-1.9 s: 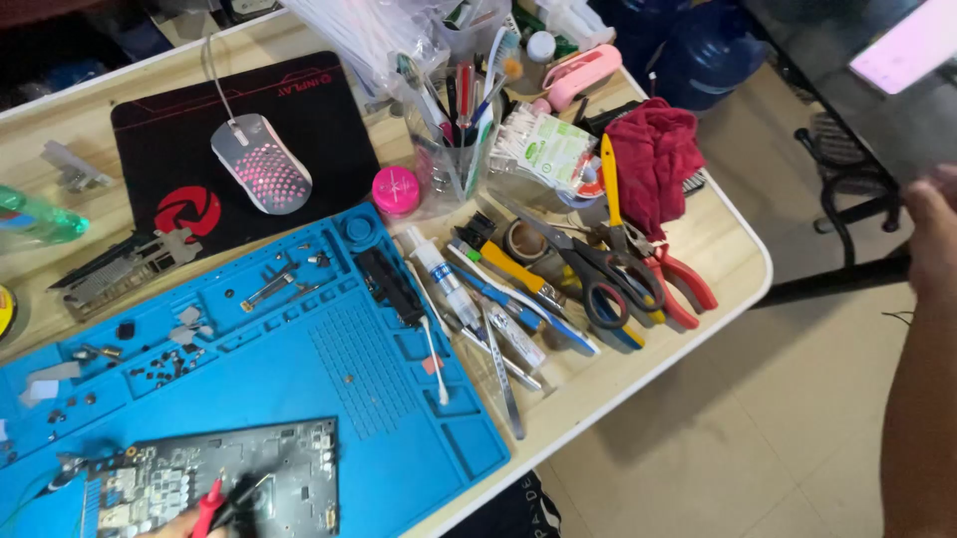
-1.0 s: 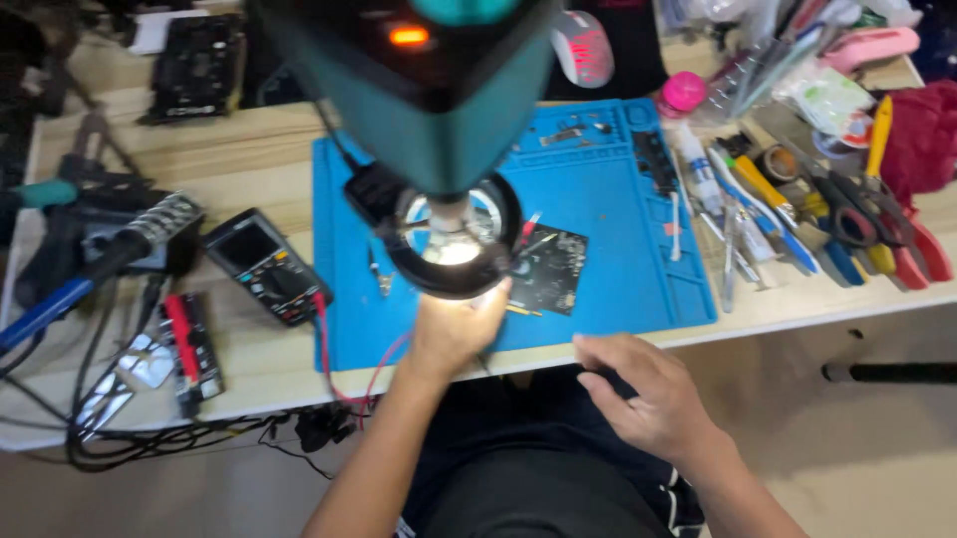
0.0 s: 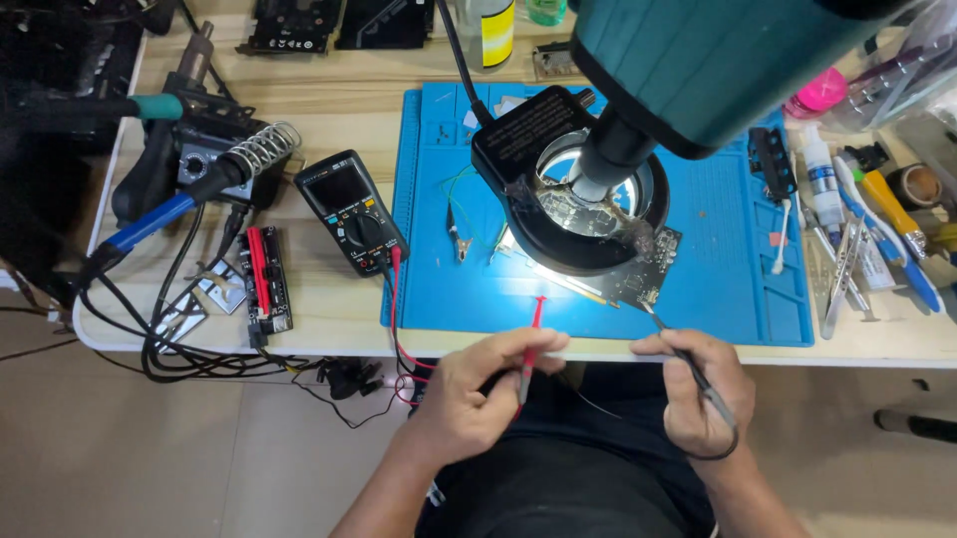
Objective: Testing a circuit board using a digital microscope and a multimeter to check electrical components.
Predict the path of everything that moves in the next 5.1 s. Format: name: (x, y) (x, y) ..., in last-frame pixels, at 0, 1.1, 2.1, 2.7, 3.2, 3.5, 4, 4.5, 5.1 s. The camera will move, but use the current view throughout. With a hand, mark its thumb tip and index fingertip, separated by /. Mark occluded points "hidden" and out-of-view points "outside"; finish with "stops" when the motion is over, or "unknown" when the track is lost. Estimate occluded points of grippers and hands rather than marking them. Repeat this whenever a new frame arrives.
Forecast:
red multimeter probe: (529, 356) (512, 276) (509, 271) (507, 274) (508, 274) (506, 275) (512, 276) (513, 279) (445, 322)
black multimeter probe: (692, 366) (640, 228) (643, 229) (632, 251) (628, 245) (622, 251) (620, 252) (621, 255) (508, 274)
graphics card circuit board: (591, 263) (578, 262) (584, 265) (572, 273) stops
left hand: (515, 375)/(556, 331) (533, 277)/(525, 271) (530, 272)/(518, 277) (528, 273)/(515, 270) (532, 272)/(521, 273) (531, 272)/(522, 270) (530, 282)/(525, 261) (528, 283)/(524, 267) (468, 298)/(466, 288)
right hand: (676, 353)/(675, 332) (587, 292)/(612, 217) (596, 286)/(612, 217) (593, 245)/(600, 243) (597, 248)/(592, 237) (594, 254)/(586, 244) (594, 250)/(586, 241) (592, 254)/(585, 245) (457, 260)/(440, 249)

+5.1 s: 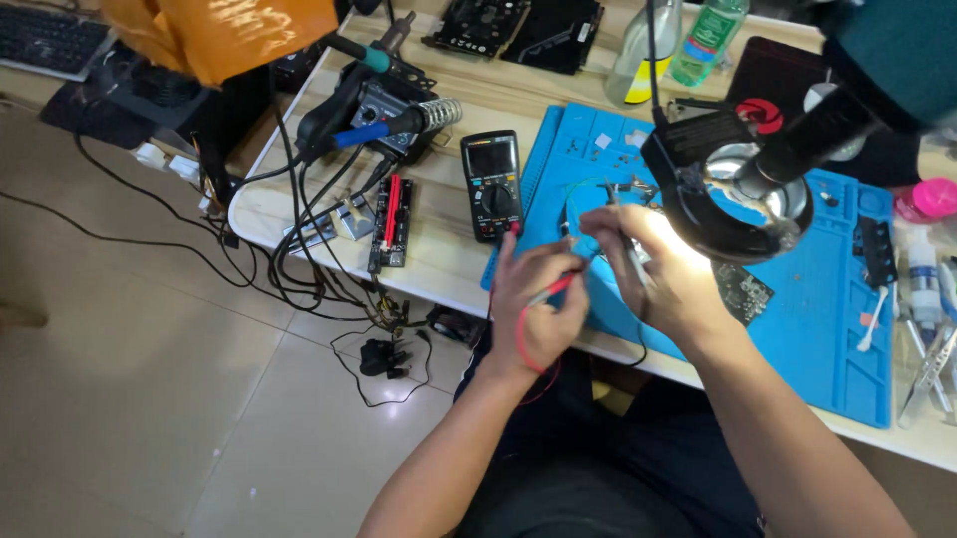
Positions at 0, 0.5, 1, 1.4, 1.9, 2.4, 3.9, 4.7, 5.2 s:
red multimeter probe: (552, 288) (439, 257) (442, 255) (439, 268) (599, 299) (606, 291) stops
black multimeter probe: (632, 254) (548, 176) (547, 173) (624, 287) (763, 279) (742, 272) (714, 281) (712, 282) (699, 281)
left hand: (578, 273)/(581, 263) (454, 242)/(453, 218) (458, 239)/(459, 218) (463, 252)/(462, 228) (623, 293)/(625, 278) (634, 280)/(620, 280) (624, 290)/(617, 284) stops
right hand: (591, 231)/(578, 219) (516, 181)/(527, 155) (512, 180)/(526, 153) (593, 267)/(588, 230) (711, 259)/(712, 251) (678, 254)/(683, 246) (671, 270)/(666, 259) (667, 271)/(664, 254) (663, 278)/(661, 256)

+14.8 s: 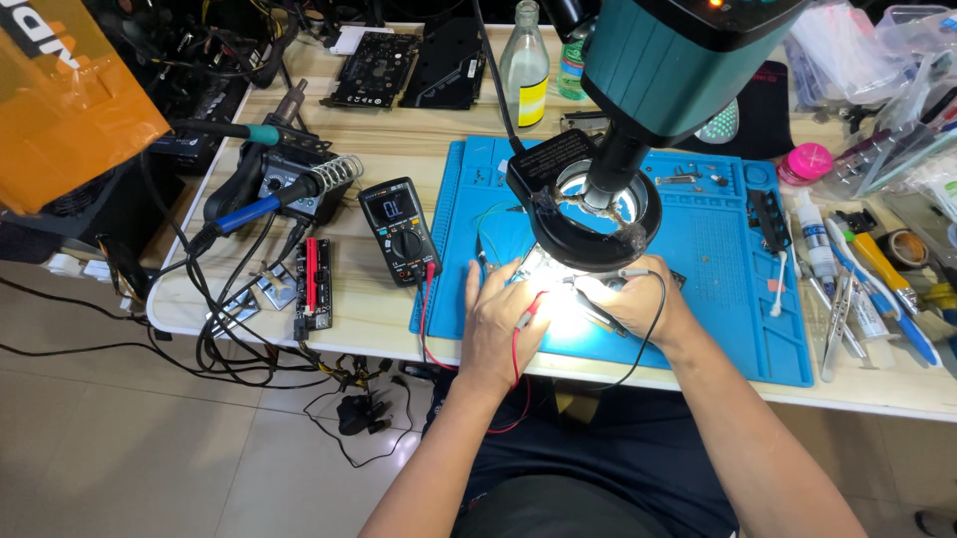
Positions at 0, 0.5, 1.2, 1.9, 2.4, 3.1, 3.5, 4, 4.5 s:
right hand: (577, 277)/(572, 252) (575, 278)/(569, 249) (573, 278)/(568, 256) (573, 278)/(569, 260) (573, 279)/(569, 264) (575, 279)/(577, 265) (578, 278)/(579, 266) (581, 276)/(580, 263) (584, 278)/(587, 271)

